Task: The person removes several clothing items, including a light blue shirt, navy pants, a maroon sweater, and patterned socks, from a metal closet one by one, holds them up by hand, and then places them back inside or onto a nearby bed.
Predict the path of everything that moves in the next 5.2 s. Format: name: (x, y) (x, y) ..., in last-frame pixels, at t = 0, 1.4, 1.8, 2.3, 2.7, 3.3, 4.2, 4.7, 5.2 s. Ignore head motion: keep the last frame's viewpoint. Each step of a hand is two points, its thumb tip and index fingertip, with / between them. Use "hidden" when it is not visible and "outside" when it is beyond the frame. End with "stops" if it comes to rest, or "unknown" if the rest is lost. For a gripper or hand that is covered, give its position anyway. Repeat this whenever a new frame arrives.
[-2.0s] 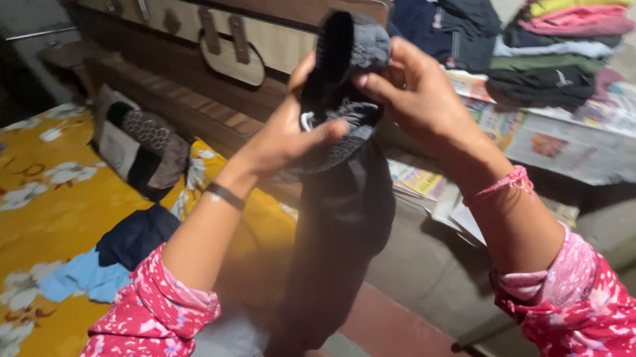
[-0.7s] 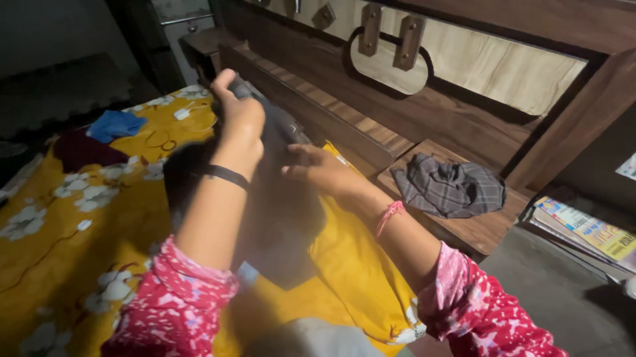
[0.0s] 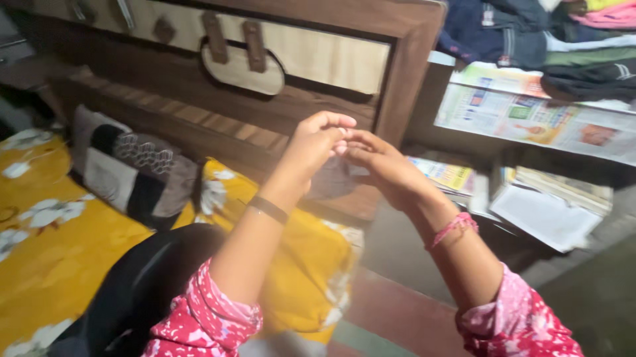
left hand: (343, 131)/(350, 125) outside outside unknown
right hand: (344, 150)/(337, 137) outside unknown

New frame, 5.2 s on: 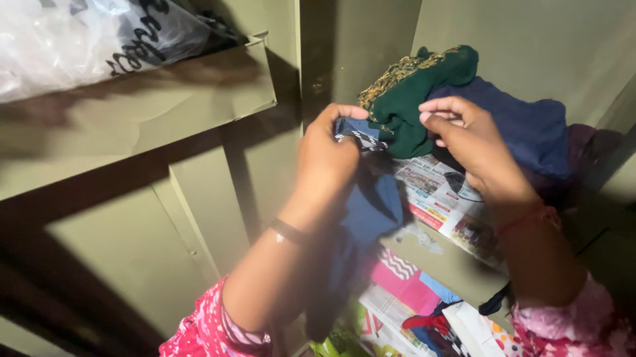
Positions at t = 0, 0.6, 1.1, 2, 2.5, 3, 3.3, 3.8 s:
teal-blue drawstring pants: (358, 218) (348, 237) (348, 246) (321, 300) (287, 356) outside outside hidden
navy blue trousers: (517, 127) (515, 139) (538, 140) (482, 180) (416, 171) outside outside hidden
left hand: (346, 141)/(361, 115) (344, 143)/(359, 107) (355, 153)/(373, 122) (370, 208)/(369, 161) (346, 231)/(329, 177) (114, 281)/(117, 277) outside unknown
right hand: (425, 120)/(422, 111) (436, 135)/(447, 118) (497, 128)/(510, 121) (500, 83)/(485, 84) (411, 112)/(395, 116) (231, 198)/(220, 202) outside unknown

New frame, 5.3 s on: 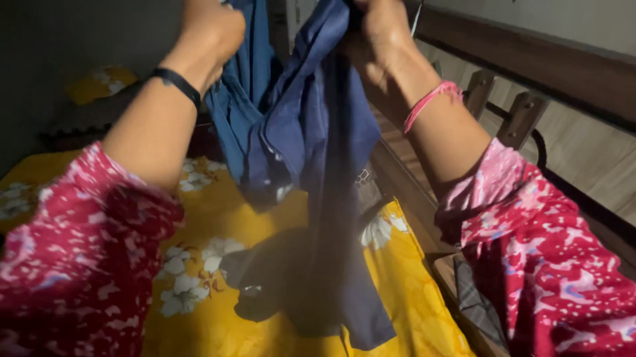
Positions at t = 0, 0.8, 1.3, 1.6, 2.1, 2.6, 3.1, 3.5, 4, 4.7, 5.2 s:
navy blue trousers: (323, 159) (285, 249) stops
left hand: (232, 27)/(233, 12) (341, 131)/(347, 122) (575, 222)/(589, 214) outside unknown
right hand: (352, 4)/(343, 2) (369, 152)/(362, 148) outside unknown

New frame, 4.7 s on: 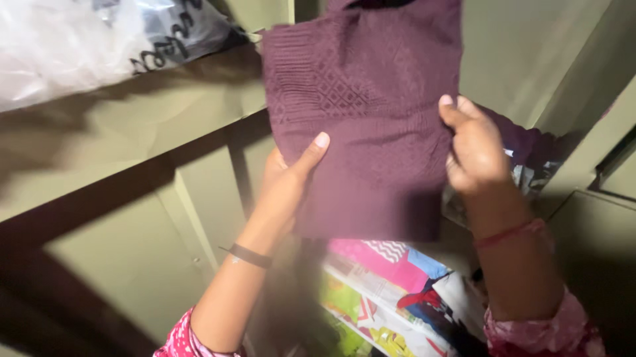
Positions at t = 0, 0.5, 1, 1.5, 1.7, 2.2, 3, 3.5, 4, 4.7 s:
maroon knit sweater: (368, 124) (349, 219) (385, 209) (404, 273) (376, 302) outside hidden hidden hidden hidden
left hand: (324, 140)/(327, 126) (357, 141)/(377, 149) (308, 156)/(299, 167) (316, 208)/(270, 182) (273, 224)/(227, 191) outside unknown
right hand: (448, 90)/(429, 85) (379, 122)/(346, 136) (422, 101)/(379, 105) (383, 116)/(346, 115) (359, 134)/(323, 134) outside unknown

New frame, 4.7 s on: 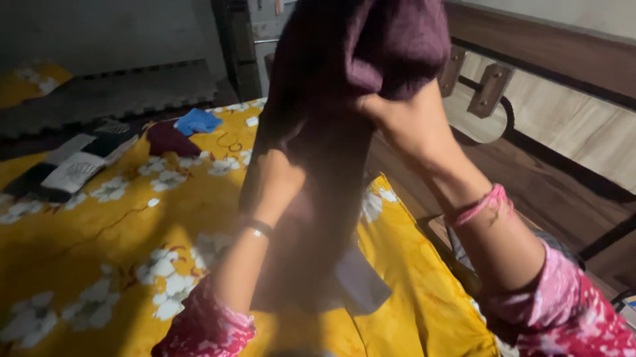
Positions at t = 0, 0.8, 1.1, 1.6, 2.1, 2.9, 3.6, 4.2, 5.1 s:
maroon knit sweater: (328, 139) (273, 233) (273, 233) hidden hidden hidden hidden hidden hidden
left hand: (296, 162)/(284, 164) (338, 159)/(335, 140) (485, 195)/(488, 172) outside unknown
right hand: (353, 92)/(367, 49) (355, 184)/(361, 148) (501, 236)/(517, 190) unknown

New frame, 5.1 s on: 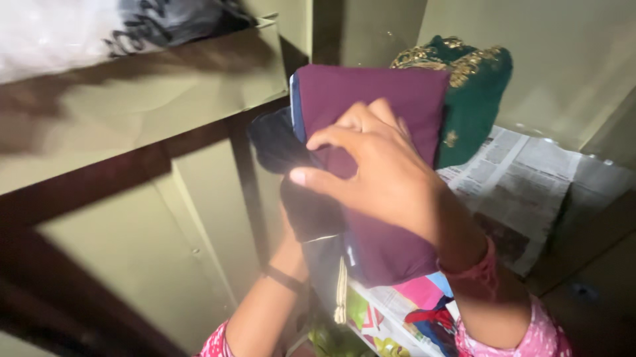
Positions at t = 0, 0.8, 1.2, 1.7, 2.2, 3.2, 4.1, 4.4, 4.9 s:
maroon and navy track pants with white stripes: (373, 164) (324, 177) (386, 197) (415, 244) outside hidden hidden hidden hidden
black velvet drawstring pants: (303, 188) (260, 202) (317, 202) (333, 267) outside hidden hidden hidden hidden
left hand: (325, 166)/(333, 151) (332, 188)/(319, 161) (341, 198)/(326, 171) (298, 237)/(284, 215) (247, 350)/(213, 313) outside unknown
right hand: (309, 185)/(319, 149) (317, 230)/(297, 152) (366, 219)/(376, 131) (389, 192)/(378, 179) (386, 263)/(372, 262) outside outside outside unknown

